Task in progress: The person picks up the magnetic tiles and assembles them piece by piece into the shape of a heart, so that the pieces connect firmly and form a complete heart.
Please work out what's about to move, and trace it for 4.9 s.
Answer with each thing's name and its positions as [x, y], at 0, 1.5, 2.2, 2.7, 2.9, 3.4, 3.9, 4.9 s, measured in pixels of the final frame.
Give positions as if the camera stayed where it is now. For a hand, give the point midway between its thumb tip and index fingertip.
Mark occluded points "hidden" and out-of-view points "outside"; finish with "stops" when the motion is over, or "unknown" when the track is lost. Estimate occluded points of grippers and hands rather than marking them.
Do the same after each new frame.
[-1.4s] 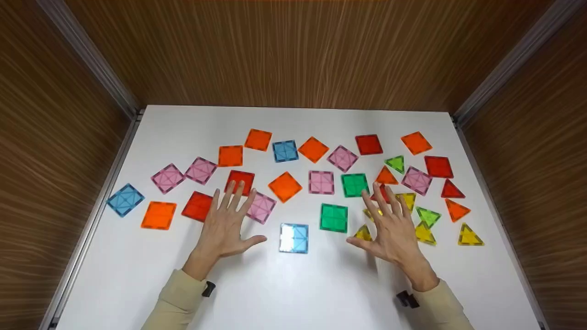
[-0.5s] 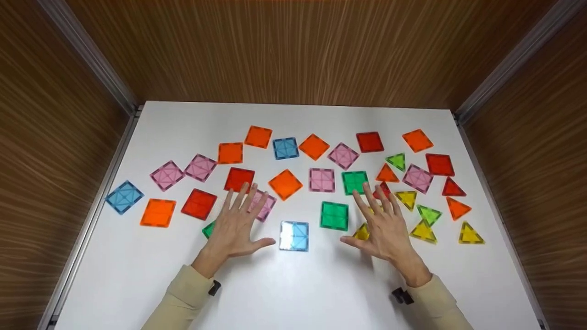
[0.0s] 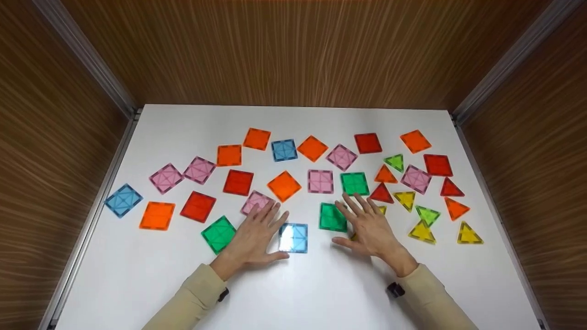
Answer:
green square magnetic tile: [333, 217] [326, 226] [324, 230] stops
pink square magnetic tile: [320, 182] [320, 182] [320, 182] [321, 181] [321, 182] [324, 198] [323, 203] [325, 204]
orange square magnetic tile: [284, 186] [284, 186] [284, 186] [284, 186] [284, 186] [284, 186] [284, 186] [295, 195]
left hand: [293, 231] [295, 228] [296, 226] [296, 226] [296, 226] [296, 227] [296, 217] [301, 194]
right hand: [339, 218] [335, 226] [325, 193] [323, 181] [324, 182] [327, 199] [328, 209] [333, 215]

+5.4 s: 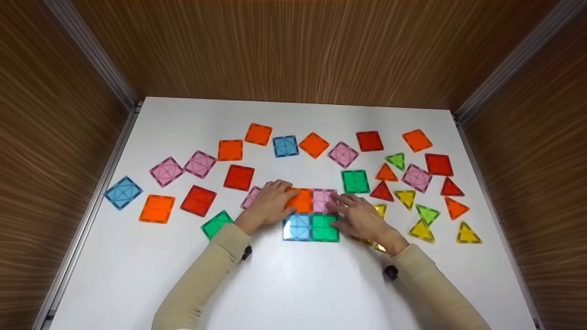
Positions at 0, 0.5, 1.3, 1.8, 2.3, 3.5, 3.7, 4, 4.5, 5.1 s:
orange square magnetic tile: [157, 209] [157, 209] [158, 207] [194, 194] [250, 196] [287, 190] stops
left hand: [302, 197] [217, 183] [170, 200] [203, 188] [260, 190] [293, 184] [291, 184] [292, 183] [293, 184] [291, 189]

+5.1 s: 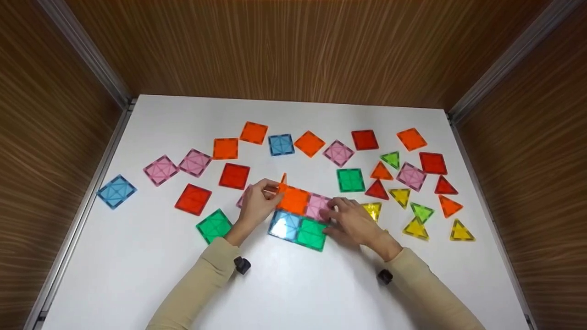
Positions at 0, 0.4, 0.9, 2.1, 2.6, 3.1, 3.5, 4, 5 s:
blue square magnetic tile: [285, 225] [279, 224] [276, 216] [277, 213] [277, 211] [279, 210] stops
green square magnetic tile: [312, 235] [302, 242] [286, 242] [281, 240] [281, 240] stops
pink square magnetic tile: [319, 208] [319, 219] [312, 232] [308, 235] stops
orange square magnetic tile: [294, 201] [298, 204] [301, 207] [302, 208] [302, 208] [306, 209] stops
orange square magnetic tile: [283, 186] [287, 187] [297, 188] [300, 190] [300, 190] [305, 190] [309, 191] stops
left hand: [287, 188] [288, 183] [298, 183] [296, 186] [286, 203] [286, 222] [284, 214] [198, 184] [124, 189]
right hand: [327, 221] [324, 231] [314, 241] [319, 182] [316, 181] [321, 183] [327, 187] stops

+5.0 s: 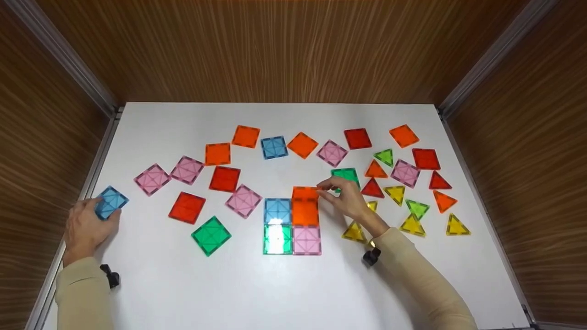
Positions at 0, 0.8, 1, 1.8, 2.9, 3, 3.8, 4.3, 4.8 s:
blue square magnetic tile: [109, 203] [155, 201] [181, 196] [268, 192] [278, 193] stops
left hand: [115, 201] [164, 198] [188, 195] [273, 191] [286, 186] [286, 186] [284, 186] [279, 185] [253, 192]

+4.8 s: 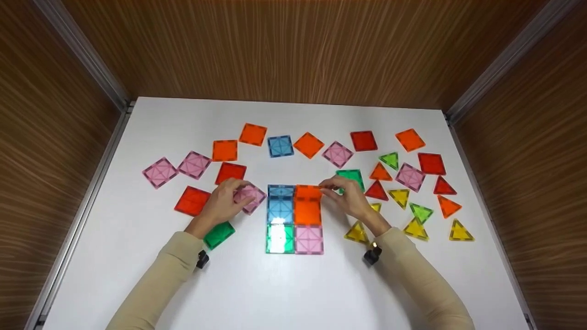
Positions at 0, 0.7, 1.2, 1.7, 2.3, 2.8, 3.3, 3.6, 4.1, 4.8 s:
pink square magnetic tile: [249, 197] [251, 198] [247, 202] [260, 202] [266, 202] stops
green square magnetic tile: [217, 234] [217, 234] [217, 234] [217, 234] [217, 234] [217, 234] [217, 234] [218, 231] [220, 231] [248, 232]
left hand: [258, 189] [261, 197] [256, 202] [266, 199] [272, 197] [254, 199] [227, 215] [228, 222] [231, 223] [256, 220]

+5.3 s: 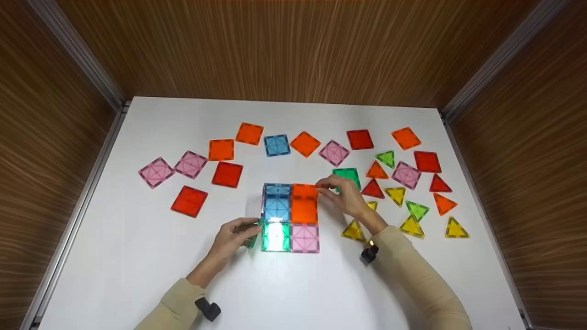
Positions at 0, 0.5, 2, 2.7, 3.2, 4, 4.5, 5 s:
green square magnetic tile: [276, 237] [276, 237] [272, 233] [261, 218] [260, 207] stops
pink square magnetic tile: [305, 238] [305, 238] [300, 244] [272, 245] [260, 235] stops
orange square magnetic tile: [304, 211] [304, 211] [307, 218] [298, 232] [289, 232] stops
orange square magnetic tile: [305, 191] [304, 190] [311, 198] [314, 221] [307, 226] stops
blue square magnetic tile: [277, 190] [277, 190] [286, 188] [300, 194] stops
pink square magnetic tile: [263, 202] [263, 202] [269, 195] [281, 189] [287, 186] stops
green square magnetic tile: [256, 233] [260, 234] [258, 225] [257, 201] [260, 188] stops
left hand: [264, 222] [266, 219] [271, 206] [275, 189] [281, 181] [233, 183] [194, 191] [201, 194]
right hand: [322, 186] [322, 187] [304, 188] [315, 202] stops

